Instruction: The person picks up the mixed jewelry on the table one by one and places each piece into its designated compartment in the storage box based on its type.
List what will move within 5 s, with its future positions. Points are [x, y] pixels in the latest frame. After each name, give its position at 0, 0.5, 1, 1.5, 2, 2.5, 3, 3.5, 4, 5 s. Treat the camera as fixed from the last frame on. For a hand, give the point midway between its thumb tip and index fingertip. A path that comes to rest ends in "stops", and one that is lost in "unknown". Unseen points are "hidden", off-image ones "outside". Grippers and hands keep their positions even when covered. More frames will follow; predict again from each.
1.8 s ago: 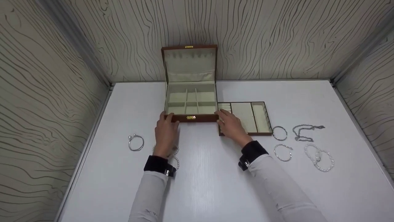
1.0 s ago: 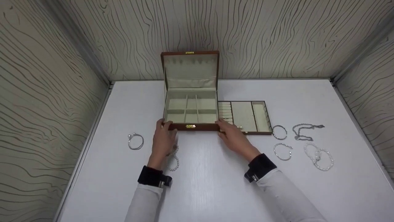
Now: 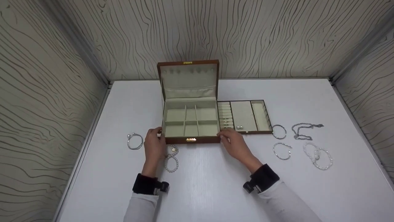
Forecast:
pearl necklace with pendant: [171, 158] [171, 158] [171, 158] [172, 157] [172, 158] [171, 159] [173, 145] [168, 119] [172, 104] [172, 88]
left hand: [168, 135] [168, 136] [164, 144] [177, 162] [177, 161] [174, 158] [175, 138] [170, 109] [170, 92] [169, 76]
right hand: [224, 140] [223, 130] stops

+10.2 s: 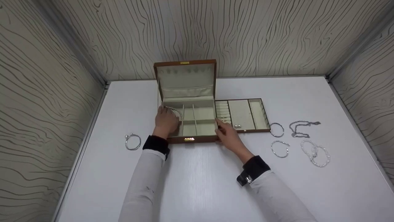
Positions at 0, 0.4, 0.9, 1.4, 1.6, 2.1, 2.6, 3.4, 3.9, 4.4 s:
silver bangle with bell charms: [133, 142] [133, 142] [133, 142] [133, 142] [134, 141] [136, 138] [137, 138] [138, 135] [145, 126] [170, 123]
left hand: [180, 123] [179, 126] [181, 130] [163, 121] [146, 128] [143, 141] [143, 143] [145, 141] [155, 131] [181, 131]

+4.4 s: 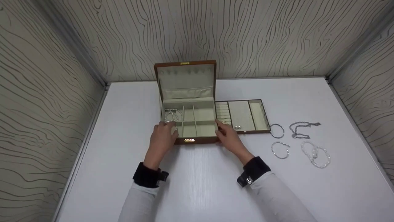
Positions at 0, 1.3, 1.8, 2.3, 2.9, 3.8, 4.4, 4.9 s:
silver bangle with bell charms: [170, 125] [174, 128] hidden hidden [175, 132] [171, 137] stops
left hand: [181, 133] [184, 133] [182, 136] [183, 137] [180, 137] [188, 148] [165, 128] [168, 133]

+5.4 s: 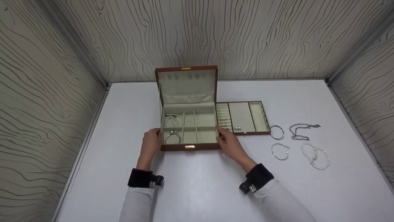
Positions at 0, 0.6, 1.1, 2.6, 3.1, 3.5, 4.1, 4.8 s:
thin dark silver bangle: [277, 132] [277, 132] [277, 132] [276, 125] [240, 133] [215, 141] [204, 143] [205, 140]
right hand: [221, 136] [238, 142] [278, 138] [280, 130] [241, 139] [219, 153] [208, 153] [208, 148]

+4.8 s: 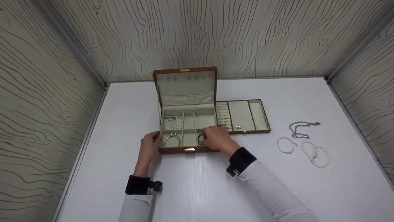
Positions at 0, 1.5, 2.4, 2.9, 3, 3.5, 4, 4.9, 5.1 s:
white pearl necklace: [316, 154] [316, 154] [317, 154] [316, 155] [314, 154] [314, 153] [320, 144] [264, 117] [246, 121]
right hand: [208, 148] [254, 140] [322, 150] [327, 156] [327, 157] [327, 157] [332, 144] [274, 120] [255, 125]

